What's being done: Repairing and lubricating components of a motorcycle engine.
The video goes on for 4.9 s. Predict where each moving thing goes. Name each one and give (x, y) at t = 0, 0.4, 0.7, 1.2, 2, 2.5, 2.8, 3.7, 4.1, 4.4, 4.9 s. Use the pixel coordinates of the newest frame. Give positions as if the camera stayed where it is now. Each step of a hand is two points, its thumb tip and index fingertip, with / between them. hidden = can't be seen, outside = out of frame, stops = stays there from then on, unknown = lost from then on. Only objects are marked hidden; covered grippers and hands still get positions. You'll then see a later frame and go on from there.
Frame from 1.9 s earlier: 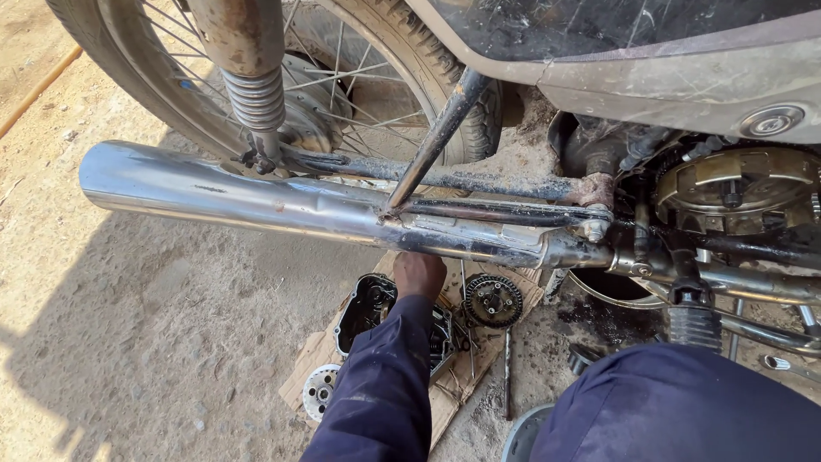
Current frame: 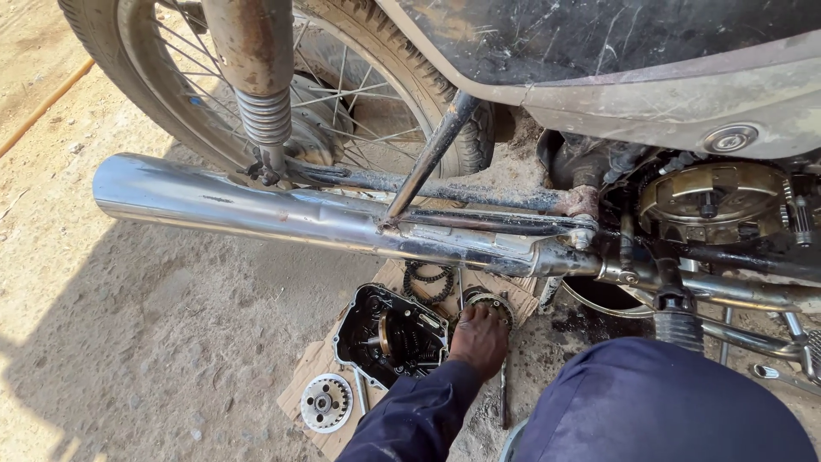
round metal clutch pressure plate: (488, 308) (481, 325) (406, 317) (754, 239) (711, 310) (691, 287) (696, 283) (693, 266) (700, 270) (715, 291) (707, 303)
left hand: (498, 341)/(489, 332) (459, 316)/(469, 319) (355, 321)/(381, 317) (797, 244)/(771, 226) (748, 287)/(731, 284) (739, 300)/(715, 297) (732, 301)/(728, 278) (723, 290)/(712, 250) (752, 291)/(729, 246) (763, 288)/(750, 268) (726, 235)/(794, 284)

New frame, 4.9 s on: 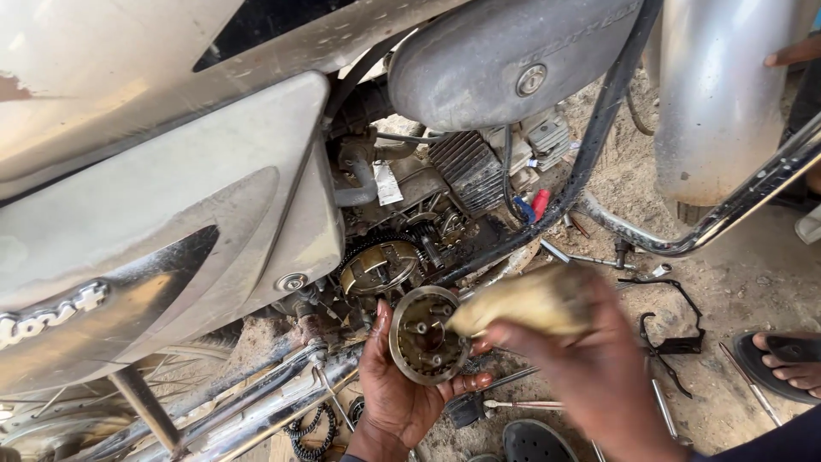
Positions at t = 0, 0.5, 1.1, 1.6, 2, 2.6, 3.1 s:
round metal clutch pressure plate: (430, 335) (429, 335) (418, 326) (417, 331) (433, 336) (442, 321) (432, 324)
yellowish plastic squeeze bottle: (526, 304) (546, 306) (538, 319) (567, 307) (564, 311) (571, 310) (634, 246)
left hand: (375, 307)/(450, 297) (399, 318)/(434, 281) (383, 307)/(417, 272) (365, 304)/(426, 281) (415, 324)/(437, 280) (446, 325)/(439, 283) (478, 355)/(422, 277)
right hand: (497, 339)/(515, 288) (518, 346)/(543, 281) (503, 363)/(528, 298) (525, 341)/(558, 287) (536, 339)/(562, 283) (543, 343)/(567, 284) (623, 248)/(641, 232)

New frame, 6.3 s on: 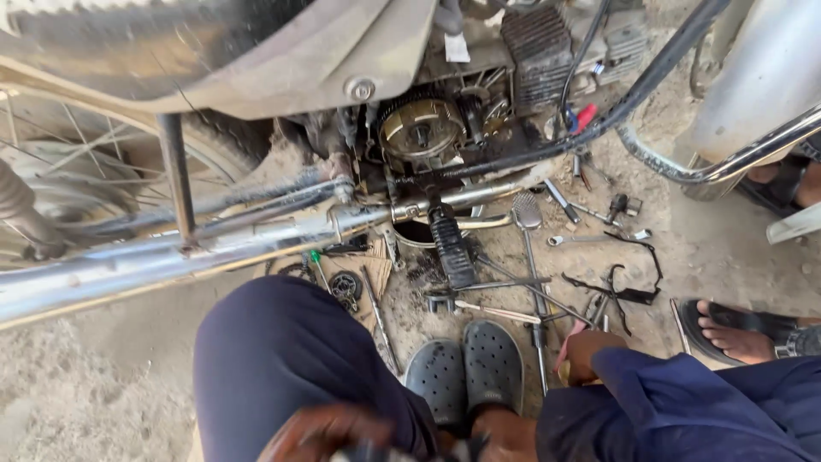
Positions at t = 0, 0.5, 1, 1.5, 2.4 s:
dark rag with white stripes: (391, 454) (463, 338) (507, 331) (470, 359) (566, 277)
left hand: (310, 422)/(330, 405) (396, 314)/(442, 274) (335, 311)/(470, 258) (323, 335)/(489, 274) (586, 319)/(564, 258)
right hand: (576, 388)/(564, 369) (551, 265)/(516, 263) (380, 393)/(424, 358) (527, 310)/(515, 292) (571, 271)/(550, 282)

